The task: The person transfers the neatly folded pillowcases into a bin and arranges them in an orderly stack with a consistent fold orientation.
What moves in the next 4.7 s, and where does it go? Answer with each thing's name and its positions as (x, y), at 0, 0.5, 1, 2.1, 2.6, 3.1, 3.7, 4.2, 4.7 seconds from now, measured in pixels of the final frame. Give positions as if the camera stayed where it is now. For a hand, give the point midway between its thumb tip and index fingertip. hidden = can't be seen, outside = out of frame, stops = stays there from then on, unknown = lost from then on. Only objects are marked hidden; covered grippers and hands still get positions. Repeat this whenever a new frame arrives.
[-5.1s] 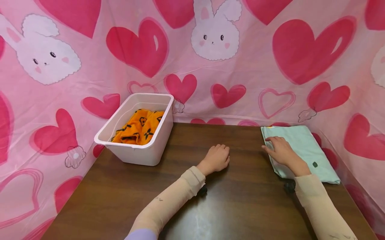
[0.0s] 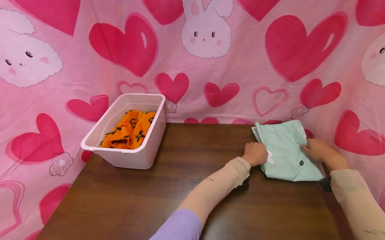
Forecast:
folded mint green pillowcase: (287, 152) (286, 152) (285, 152) (276, 146) (272, 143) (268, 141) (264, 141) (262, 140) (259, 140)
left hand: (265, 155) (270, 157) (268, 157) (258, 150) (254, 144) (250, 141) (246, 140) (244, 140) (242, 140)

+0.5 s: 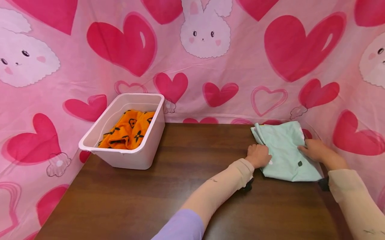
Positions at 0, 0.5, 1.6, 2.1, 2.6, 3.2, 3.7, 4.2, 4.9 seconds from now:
folded mint green pillowcase: (285, 152) (284, 152) (275, 146) (271, 143) (267, 141) (263, 141) (261, 140) (258, 140) (249, 139)
left hand: (269, 157) (267, 157) (257, 150) (253, 144) (249, 141) (245, 140) (243, 140) (241, 140) (231, 139)

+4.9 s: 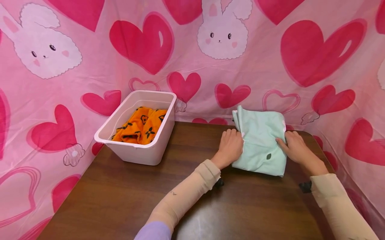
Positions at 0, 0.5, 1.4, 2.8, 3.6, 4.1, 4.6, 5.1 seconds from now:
folded mint green pillowcase: (260, 141) (254, 139) (244, 136) (233, 134) (226, 134) (224, 133) (220, 132) (218, 131)
left hand: (241, 141) (234, 139) (225, 135) (213, 132) (206, 133) (203, 132) (199, 130) (196, 129)
right hand: (281, 141) (275, 138) (263, 132) (253, 132) (246, 132) (244, 131) (241, 131) (239, 129)

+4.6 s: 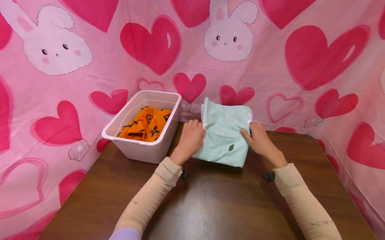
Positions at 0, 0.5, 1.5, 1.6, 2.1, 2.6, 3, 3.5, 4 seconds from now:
folded mint green pillowcase: (224, 133) (221, 131) (215, 127) (214, 127) (211, 125) (210, 124) (208, 122) (205, 121) (201, 121)
left hand: (203, 130) (200, 129) (192, 125) (191, 125) (189, 123) (188, 120) (185, 119) (181, 117) (177, 116)
right hand: (245, 132) (242, 130) (234, 125) (234, 125) (232, 123) (231, 121) (229, 121) (226, 118) (222, 118)

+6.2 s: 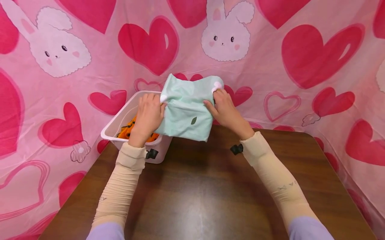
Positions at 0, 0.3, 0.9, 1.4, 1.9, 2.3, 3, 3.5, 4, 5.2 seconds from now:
folded mint green pillowcase: (188, 107) (185, 105) (180, 102) (174, 99) (167, 96) (160, 98) (148, 103) (143, 100) (141, 103) (143, 116)
left hand: (162, 103) (159, 100) (153, 95) (147, 90) (137, 89) (130, 90) (118, 93) (111, 92) (109, 94) (115, 110)
right hand: (208, 103) (205, 100) (201, 97) (196, 94) (188, 92) (180, 93) (169, 102) (163, 99) (161, 102) (162, 113)

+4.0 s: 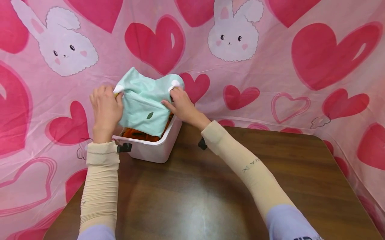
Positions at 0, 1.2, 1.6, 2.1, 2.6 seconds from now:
folded mint green pillowcase: (146, 103) (148, 115) (149, 117) stops
left hand: (115, 93) (120, 109) (121, 114) (123, 119) (124, 114)
right hand: (166, 102) (167, 113) (168, 115) (168, 114) (168, 111)

